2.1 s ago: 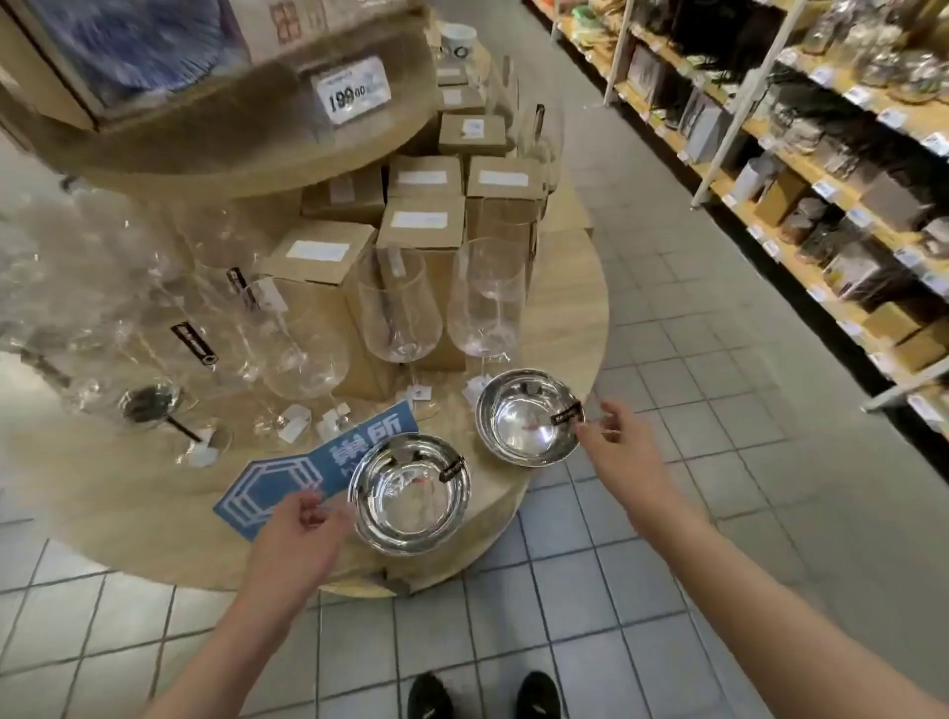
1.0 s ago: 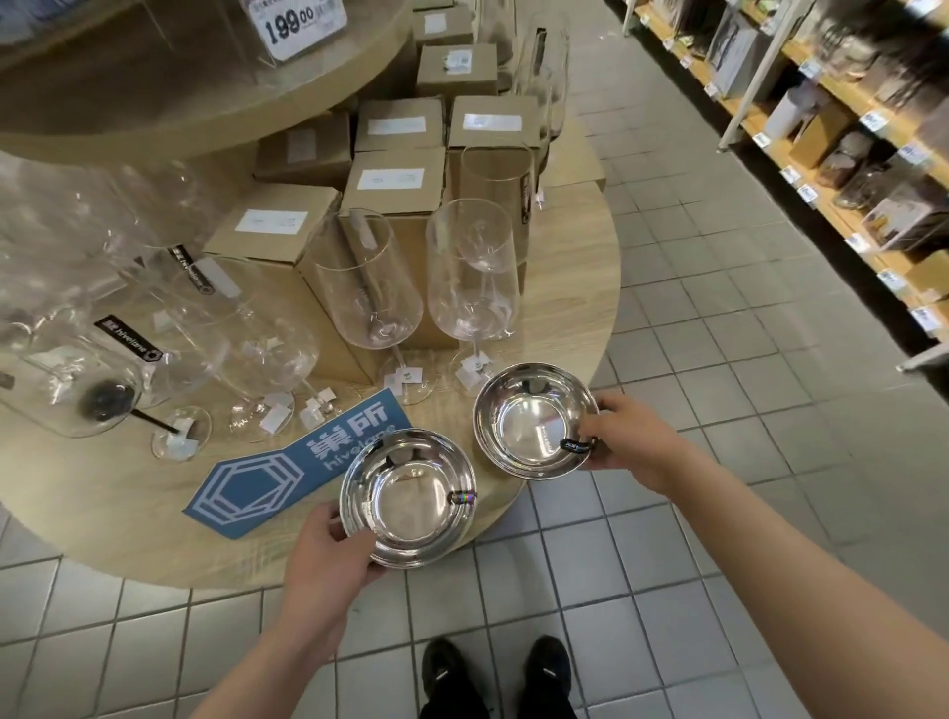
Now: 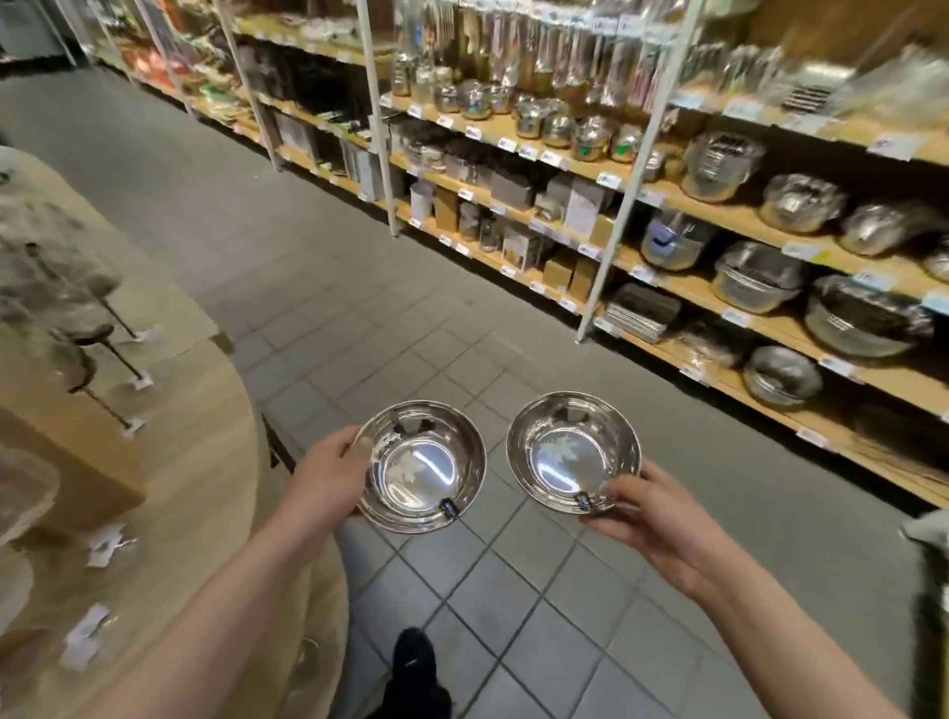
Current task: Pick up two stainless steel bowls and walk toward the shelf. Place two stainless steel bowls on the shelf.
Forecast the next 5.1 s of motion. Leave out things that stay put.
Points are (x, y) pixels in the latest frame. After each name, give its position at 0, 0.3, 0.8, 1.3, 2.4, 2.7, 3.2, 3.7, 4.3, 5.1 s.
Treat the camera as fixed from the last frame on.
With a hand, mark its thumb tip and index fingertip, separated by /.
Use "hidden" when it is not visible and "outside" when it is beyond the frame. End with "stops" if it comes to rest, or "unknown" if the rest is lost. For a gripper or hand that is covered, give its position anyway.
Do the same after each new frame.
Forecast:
shiny steel bowl: (418, 465) (426, 361) (464, 264) (460, 172) (464, 96) (484, 109) (500, 117) (500, 117) hidden hidden
shiny steel bowl: (574, 452) (552, 359) (552, 268) (541, 172) (502, 97) (519, 92) (521, 94) (522, 92) (500, 100) (500, 115)
left hand: (365, 438)/(385, 455) (391, 347)/(401, 340) (435, 262)/(450, 255) (435, 175)/(442, 168) (451, 92)/(455, 92) (472, 105)/(478, 105) (491, 113)/(495, 119) (488, 123)/(484, 125) (478, 116)/(481, 117) (487, 115)/(485, 115)
right hand: (595, 489)/(587, 462) (565, 391)/(562, 370) (562, 288)/(563, 277) (548, 184)/(550, 174) (502, 103)/(506, 98) (516, 98)/(520, 94) (514, 97)/(518, 96) (516, 97)/(519, 94) (499, 102)/(502, 103) (507, 115)/(501, 122)

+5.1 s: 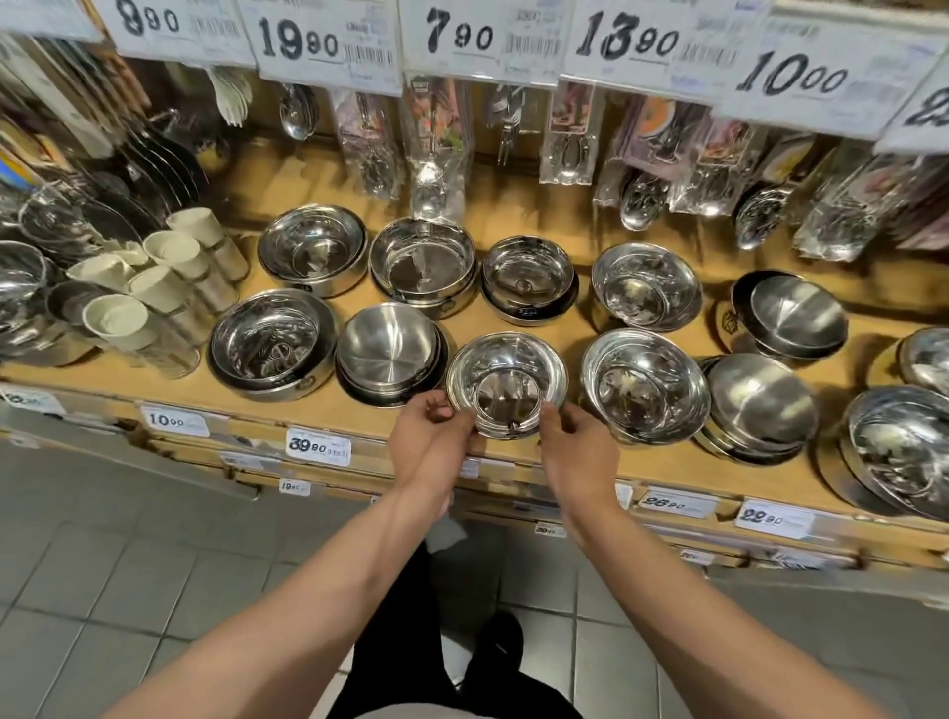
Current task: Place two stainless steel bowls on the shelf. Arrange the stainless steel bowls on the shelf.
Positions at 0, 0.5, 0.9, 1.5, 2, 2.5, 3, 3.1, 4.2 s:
shiny steel bowl: (644, 385) (644, 385) (644, 385) (644, 385) (644, 385) (644, 385) (644, 385) (639, 385) (829, 404)
left hand: (472, 412)/(456, 398) (461, 399)/(458, 389) (467, 398)/(455, 388) (402, 379)/(415, 380) (464, 395)/(473, 391) (440, 393)/(445, 386) (396, 378)/(406, 372) (408, 361)/(420, 356) (618, 289)/(589, 299)
right hand: (550, 399)/(534, 419) (535, 406)/(543, 418) (538, 406)/(539, 421) (714, 435)/(688, 434) (805, 485)/(782, 493) (738, 440)/(742, 421) (679, 407)/(697, 406) (683, 414)/(701, 401) (866, 463)/(851, 460)

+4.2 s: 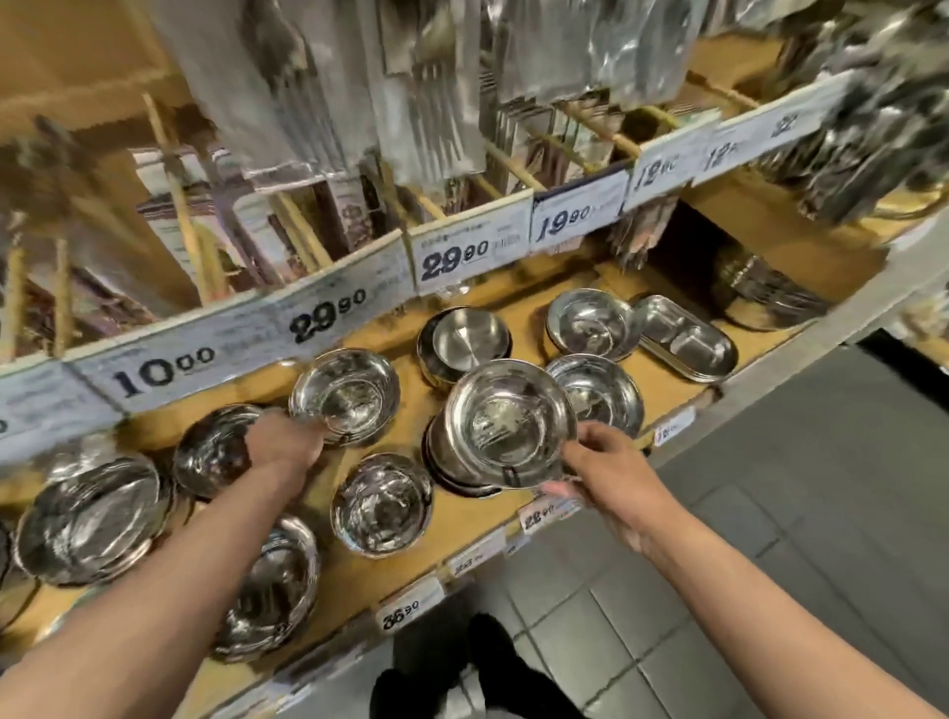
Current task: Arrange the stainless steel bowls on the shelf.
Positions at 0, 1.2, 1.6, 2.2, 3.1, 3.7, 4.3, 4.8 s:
shiny steel bowl: (510, 422) (325, 524) (360, 523) (294, 565) (245, 574) (245, 578) (250, 571) (229, 588)
shiny steel bowl: (346, 397) (200, 582) (237, 588) (234, 593) hidden hidden hidden hidden
left hand: (321, 415)/(305, 437) (191, 637)/(188, 614) (222, 642)/(200, 618) (203, 630)/(209, 636) (179, 632)/(190, 634) (205, 624)/(185, 622) (210, 625)/(187, 615) (106, 673)/(91, 673)
right hand: (552, 454)/(550, 449) (392, 531)/(386, 536) (415, 546)/(412, 541) (357, 580)/(360, 578) (302, 561)/(300, 552) (310, 573)/(318, 586) (311, 574)/(322, 582) (268, 573)/(276, 574)

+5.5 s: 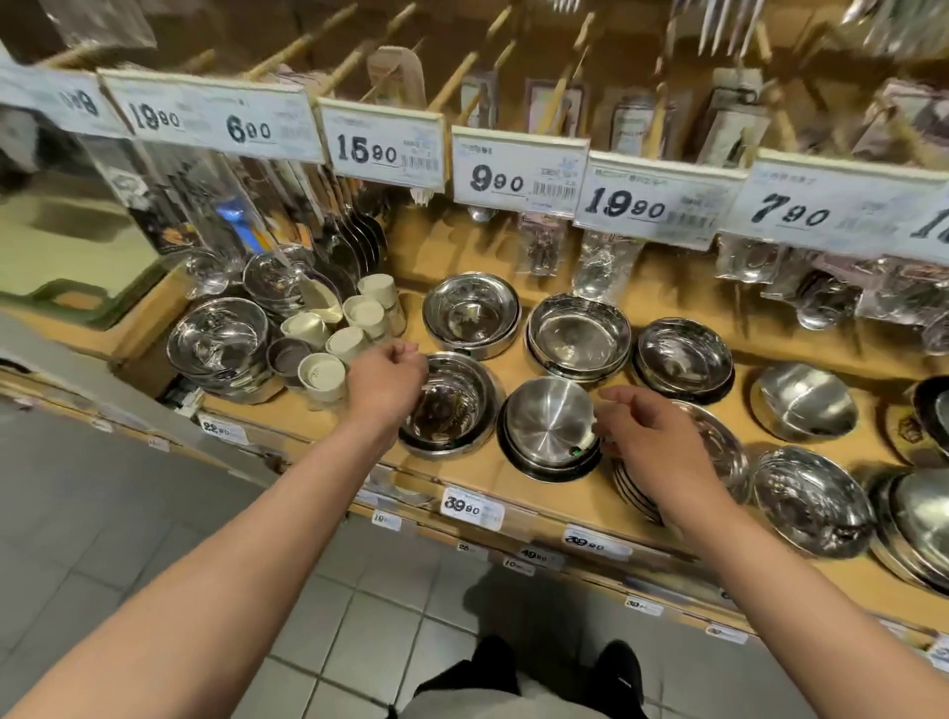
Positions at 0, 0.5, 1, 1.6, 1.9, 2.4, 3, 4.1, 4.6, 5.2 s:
shiny steel bowl: (470, 310) (470, 310) (470, 310) (469, 305) (467, 294) (597, 374) outside outside (781, 454) (686, 462)
shiny steel bowl: outside outside outside outside outside outside outside outside outside (920, 506)
left hand: (417, 361)/(422, 362) (444, 319)/(425, 322) (448, 328)/(417, 321) (435, 308)/(431, 323) (444, 297)/(438, 304) (545, 416)/(551, 400) outside outside/(944, 503) (735, 445)/(743, 427) (633, 423)/(626, 425)
right hand: (604, 401)/(590, 400) (615, 376)/(601, 367) (607, 377)/(595, 364) (614, 384)/(601, 370) (664, 389)/(650, 373) (926, 523)/(899, 511) outside outside outside outside

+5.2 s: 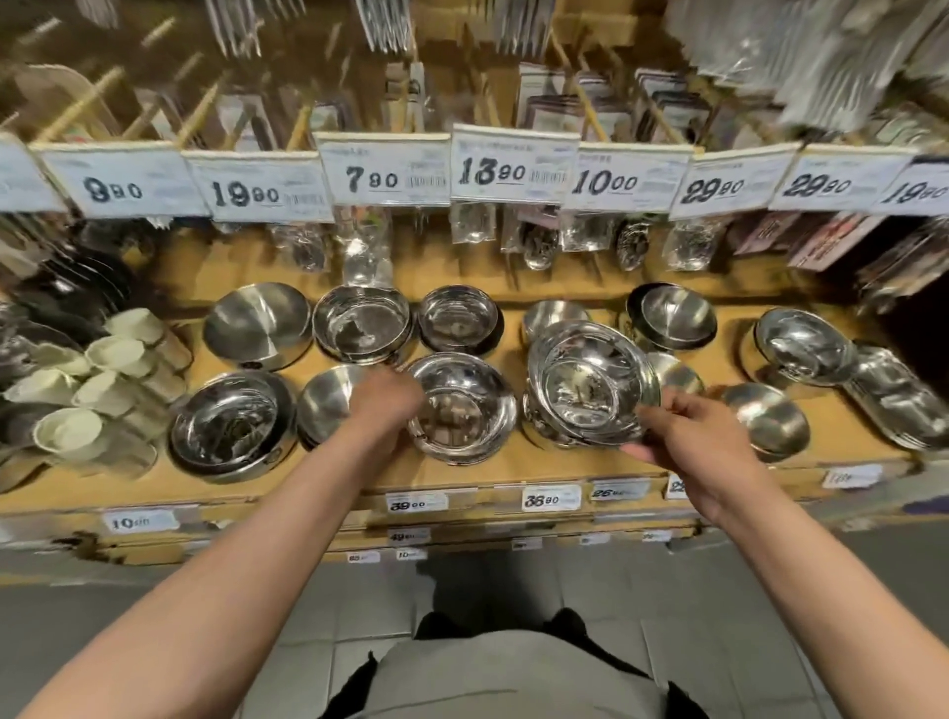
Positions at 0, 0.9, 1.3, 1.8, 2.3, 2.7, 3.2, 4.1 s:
shiny steel bowl: (593, 383) (555, 373) (545, 371) (478, 374) (463, 389) stops
left hand: (402, 385)/(405, 389) (418, 388)/(411, 396) (408, 402)/(401, 392) (406, 379)/(408, 397) (414, 398)/(414, 393) (417, 401)/(411, 388) (417, 397)/(417, 395) (419, 398)/(418, 403)
right hand: (633, 413)/(634, 415) (589, 405)/(586, 404) (581, 404)/(579, 401) (517, 390)/(514, 392) (496, 398)/(512, 403) (510, 396)/(509, 396) (507, 397)/(511, 419) (504, 392)/(502, 393)

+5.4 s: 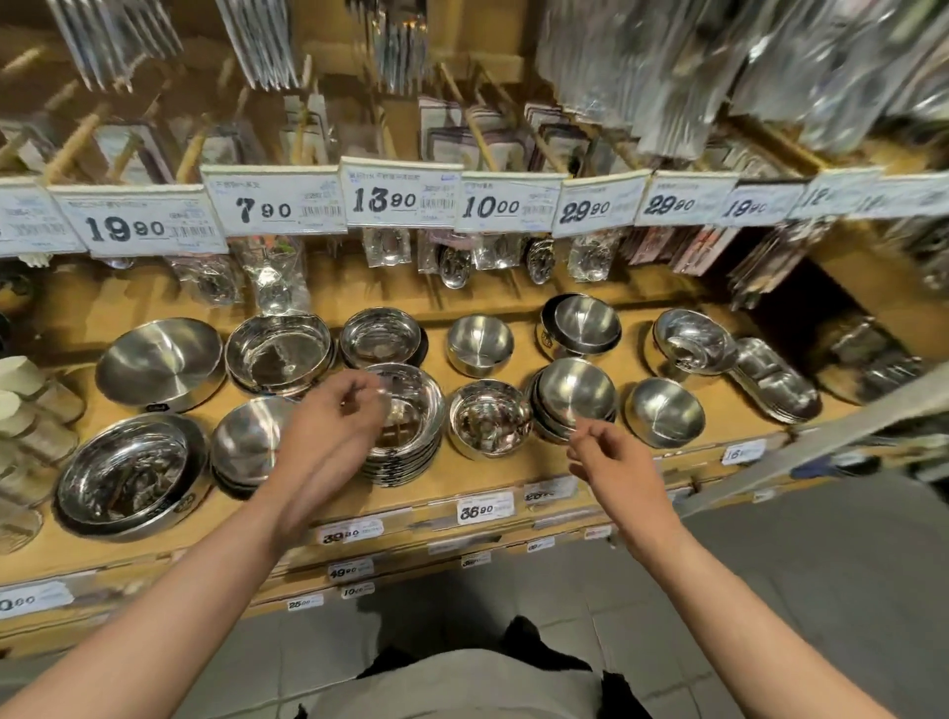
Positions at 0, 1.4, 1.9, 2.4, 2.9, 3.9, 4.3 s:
small brushed steel bowl: (577, 391) (577, 391) (573, 393) (576, 392) (630, 366) (672, 391) (674, 390)
small brushed steel bowl: (664, 412) (664, 412) (726, 399) (781, 374) (897, 361) stops
left hand: (384, 391)/(394, 390) (558, 423)/(555, 412) (558, 416)/(553, 415) (563, 401)/(554, 403) (618, 378)/(604, 376) (647, 387)/(651, 391) (652, 385)/(655, 390)
right hand: (573, 429)/(561, 441) (702, 408)/(690, 396) (703, 413)/(703, 399) (685, 406)/(685, 397) (695, 398)/(687, 394) (703, 390)/(707, 411) (732, 349)/(731, 360)

